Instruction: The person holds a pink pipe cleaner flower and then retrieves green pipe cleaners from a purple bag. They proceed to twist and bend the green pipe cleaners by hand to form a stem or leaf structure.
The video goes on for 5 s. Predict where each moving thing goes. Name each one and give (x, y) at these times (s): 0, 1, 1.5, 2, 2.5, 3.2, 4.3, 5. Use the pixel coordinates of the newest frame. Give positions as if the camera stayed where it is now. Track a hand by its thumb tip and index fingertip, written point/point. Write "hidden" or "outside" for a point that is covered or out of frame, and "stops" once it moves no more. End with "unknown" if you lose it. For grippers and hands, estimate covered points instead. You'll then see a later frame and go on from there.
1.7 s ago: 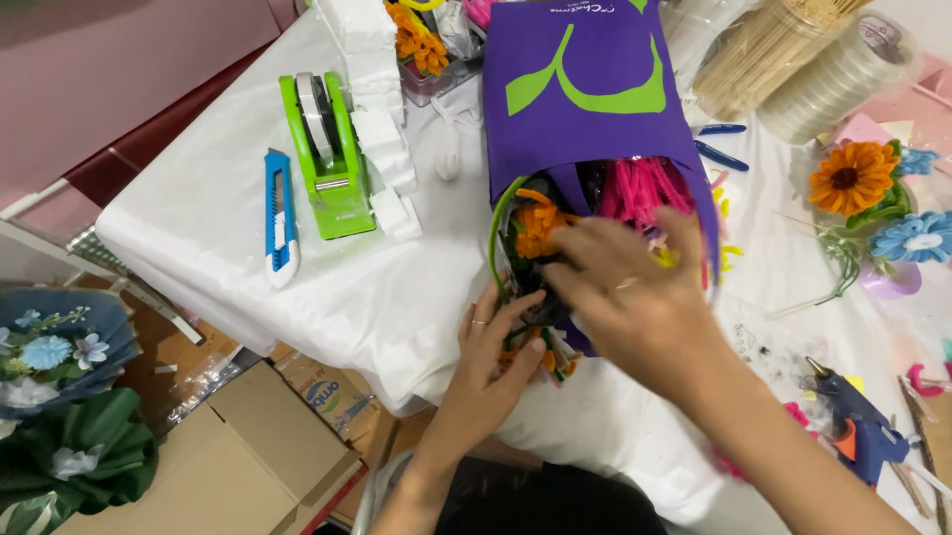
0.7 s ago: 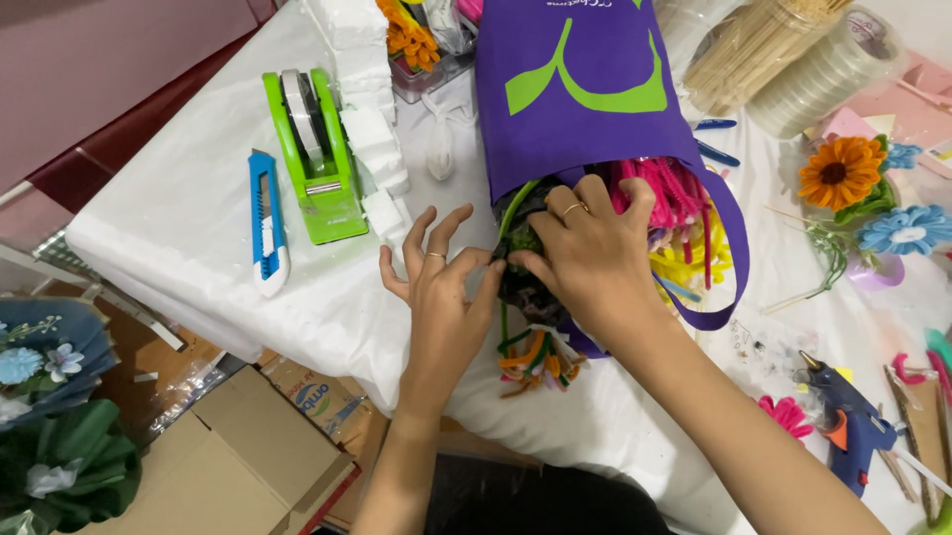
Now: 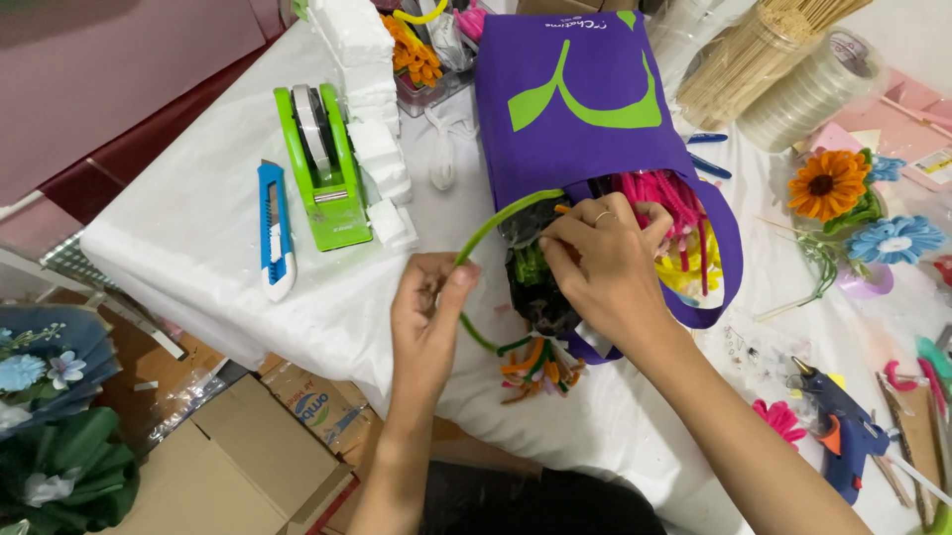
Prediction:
green pipe cleaner: (463, 259) (459, 364) (687, 445) (255, 422) (320, 359) (465, 364) (540, 337) outside
green pipe cleaner: hidden (697, 336) (642, 400) (398, 426) (444, 367) (525, 348) (631, 243) (777, 286)
pair of green pipe cleaners: hidden hidden hidden hidden hidden (526, 374) (599, 343) (777, 343)
left hand: (464, 269)/(466, 273) (587, 375)/(629, 380) (652, 426)/(701, 416) (413, 461)/(446, 481) (444, 403)/(497, 378) (599, 430)/(594, 481) (674, 447)/(672, 487) (737, 359)/(705, 372)
right hand: (547, 240)/(548, 252) (842, 423)/(831, 437) outside (647, 413)/(633, 393) (557, 271)/(574, 287) (799, 316)/(804, 266) (706, 314)/(664, 283) outside

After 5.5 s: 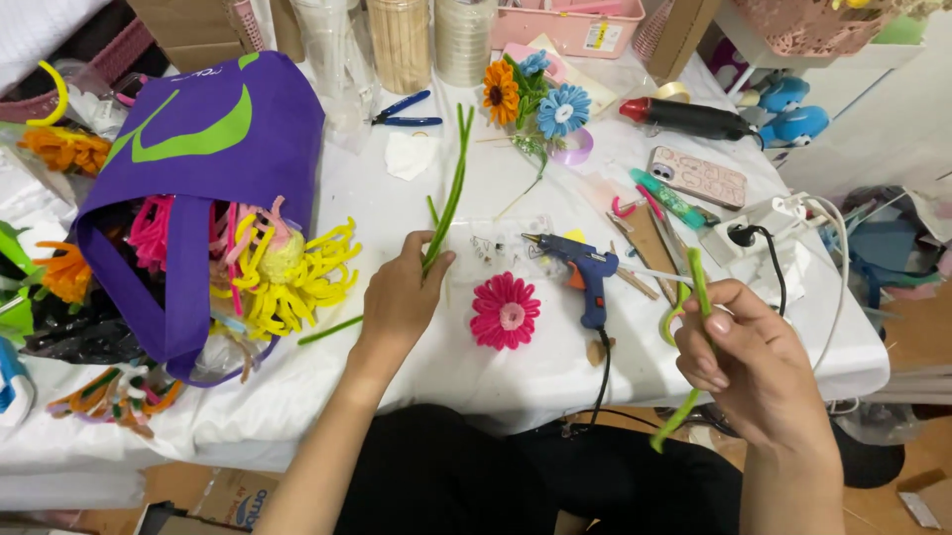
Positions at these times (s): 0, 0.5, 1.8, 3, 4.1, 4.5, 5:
green pipe cleaner: (705, 349) (731, 416) outside outside outside outside outside
green pipe cleaner: (451, 208) (426, 251) (404, 188) (715, 488) outside outside outside
pair of green pipe cleaners: (431, 250) (412, 302) (393, 328) stops
left hand: (449, 254)/(435, 245) (405, 283)/(404, 263) (362, 235)/(371, 237) outside outside outside outside
right hand: (712, 319)/(693, 315) (717, 383)/(713, 375) (736, 496)/(712, 449) (686, 525)/(660, 468) outside outside outside

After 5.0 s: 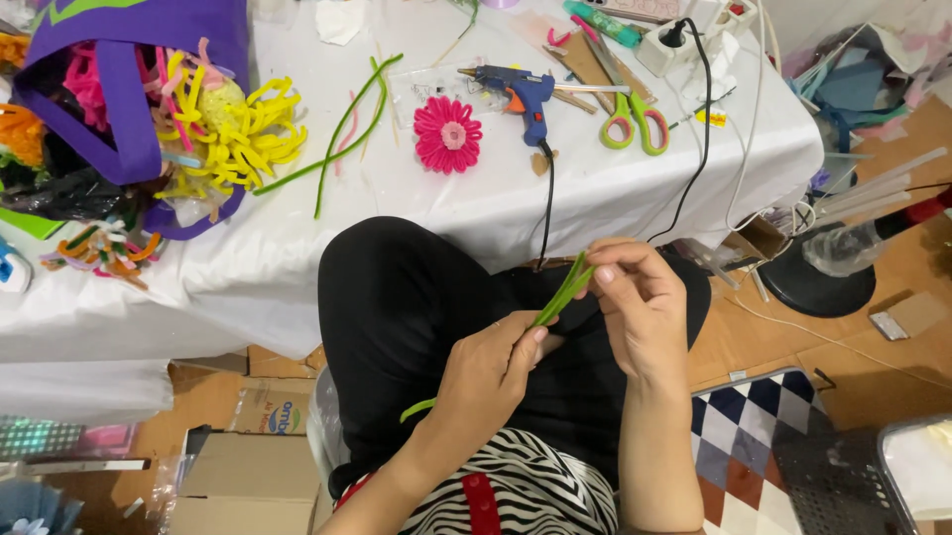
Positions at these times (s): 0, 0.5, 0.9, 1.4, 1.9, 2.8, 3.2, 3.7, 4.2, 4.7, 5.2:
green pipe cleaner: (521, 336) (512, 356) (508, 357) (607, 311) (570, 243) (515, 147) (516, 154) (610, 250) (632, 268) (611, 314) (587, 282)
green pipe cleaner: (516, 333) (508, 352) (503, 352) (604, 307) (569, 209) (507, 137) (495, 148) (586, 236) (591, 244) (585, 306) (580, 264)
left hand: (538, 330)/(557, 323) (538, 341)/(569, 304) (541, 338)/(566, 308) (522, 366)/(543, 372) (508, 311)/(531, 310) (493, 241)/(515, 232) (481, 243)/(508, 246) (536, 304)/(557, 328) (540, 310)/(542, 349) (551, 329)/(553, 361) (532, 308)/(546, 321)
right hand: (599, 268)/(596, 265) (602, 274)/(586, 248) (603, 276)/(591, 271) (709, 239)/(706, 237) (714, 226)/(710, 218) (516, 279)/(518, 280) (498, 314)/(502, 307) (623, 287)/(589, 227) (636, 290)/(591, 225) (627, 295)/(623, 287) (600, 259)/(594, 244)

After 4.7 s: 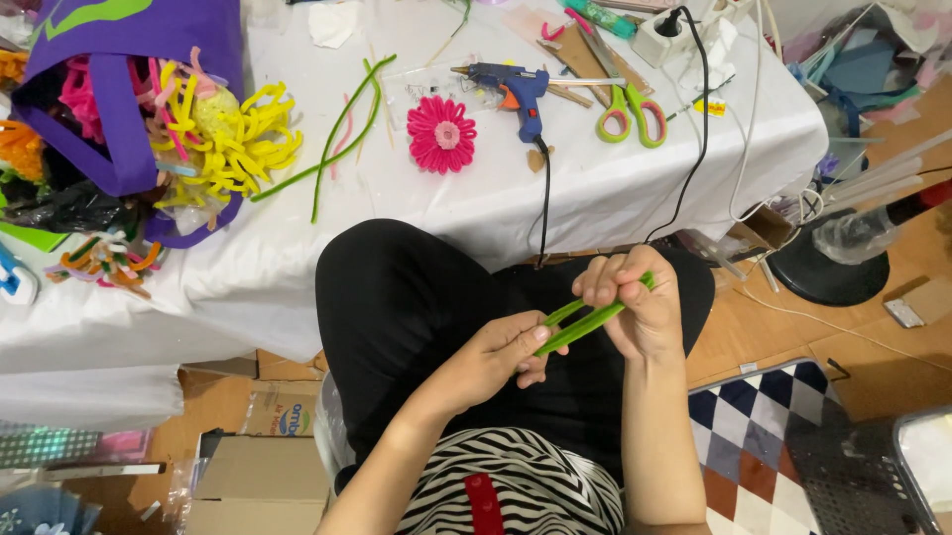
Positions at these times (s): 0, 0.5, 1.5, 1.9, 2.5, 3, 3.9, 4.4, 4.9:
green pipe cleaner: (610, 309) (585, 278) (571, 280) (549, 286) (555, 296) (537, 285) (535, 292) (536, 320) (538, 331)
green pipe cleaner: (583, 302) (578, 260) (541, 296) (505, 293) (532, 300) (528, 267) (460, 274) (480, 307) (469, 319)
left hand: (549, 326)/(552, 358) (529, 305)/(544, 318) (538, 317)/(540, 301) (545, 312)/(529, 284) (516, 304)/(547, 285) (504, 282)/(518, 258) (447, 269)/(455, 268) (464, 306)/(479, 301) (456, 313)/(464, 316)
right hand: (626, 290)/(621, 282) (597, 254)/(591, 239) (585, 265)/(570, 267) (554, 285)/(532, 278) (568, 269)/(564, 254) (551, 274)/(518, 277) (541, 305)/(538, 302) (524, 338)/(502, 291) (510, 343)/(498, 317)

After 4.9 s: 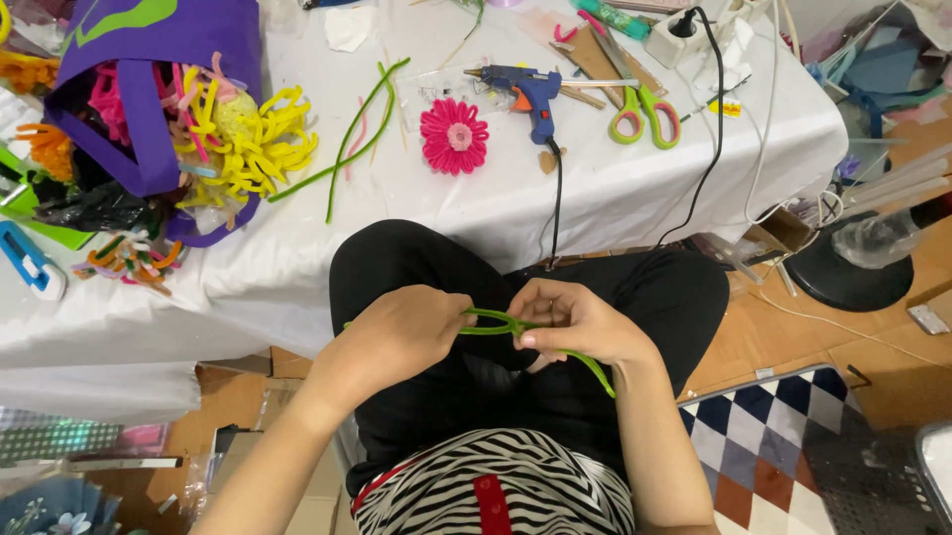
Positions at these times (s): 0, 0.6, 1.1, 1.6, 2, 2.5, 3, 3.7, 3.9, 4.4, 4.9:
green pipe cleaner: (547, 333) (541, 328) (552, 316) (559, 322) (560, 325) (562, 311) (560, 315) (632, 290) (610, 332) (571, 321) (576, 292)
green pipe cleaner: (479, 320) (482, 324) (452, 311) (487, 327) (486, 334) (462, 325) (438, 308) (462, 302) (483, 330) (459, 307) (460, 309)
left hand: (467, 314)/(475, 317) (467, 320)/(475, 325) (523, 313)/(517, 296) (533, 324)/(527, 332) (533, 336)/(526, 343) (518, 315)/(510, 326) (538, 283)/(523, 314) (545, 289)/(538, 300) (550, 303)/(544, 319) (538, 305)/(536, 317) (534, 311)/(532, 320)
right hand: (520, 345)/(508, 318) (512, 333)/(510, 330) (522, 330)/(521, 332) (536, 332)/(538, 337) (534, 335)/(542, 340) (534, 312)/(532, 311) (547, 278)/(528, 305) (558, 295)/(558, 289) (563, 299)/(552, 299) (588, 292)/(555, 321) (542, 325)/(549, 315)

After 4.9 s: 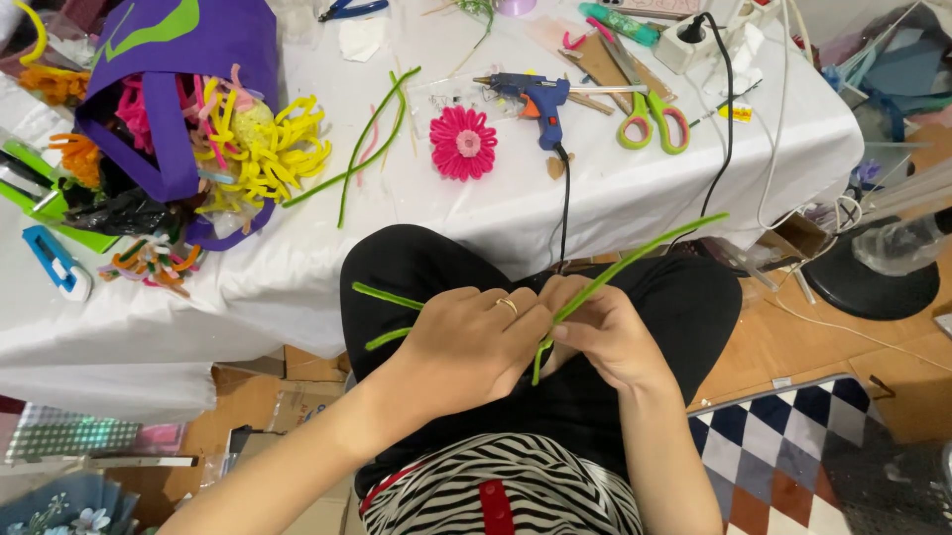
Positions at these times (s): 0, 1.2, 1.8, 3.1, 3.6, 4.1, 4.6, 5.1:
green pipe cleaner: (577, 300) (549, 288) (549, 286) (554, 337) (565, 310) (568, 305) (559, 308) (562, 317)
green pipe cleaner: (461, 317) (486, 341) (480, 328) (546, 352) (550, 321) (552, 314) (551, 318) (546, 322)
left hand: (534, 320)/(533, 328) (535, 306)/(533, 331) (533, 306)/(530, 337) (552, 340)/(549, 335) (559, 315)/(559, 313) (563, 317)/(551, 283) (557, 317)/(557, 307) (546, 309)/(547, 303)
right hand: (543, 333)/(551, 323) (540, 309)/(548, 309) (537, 312)/(551, 322) (561, 326)/(561, 332) (576, 302)/(573, 292) (579, 320)/(583, 301) (571, 319)/(570, 300) (748, 353)/(689, 412)

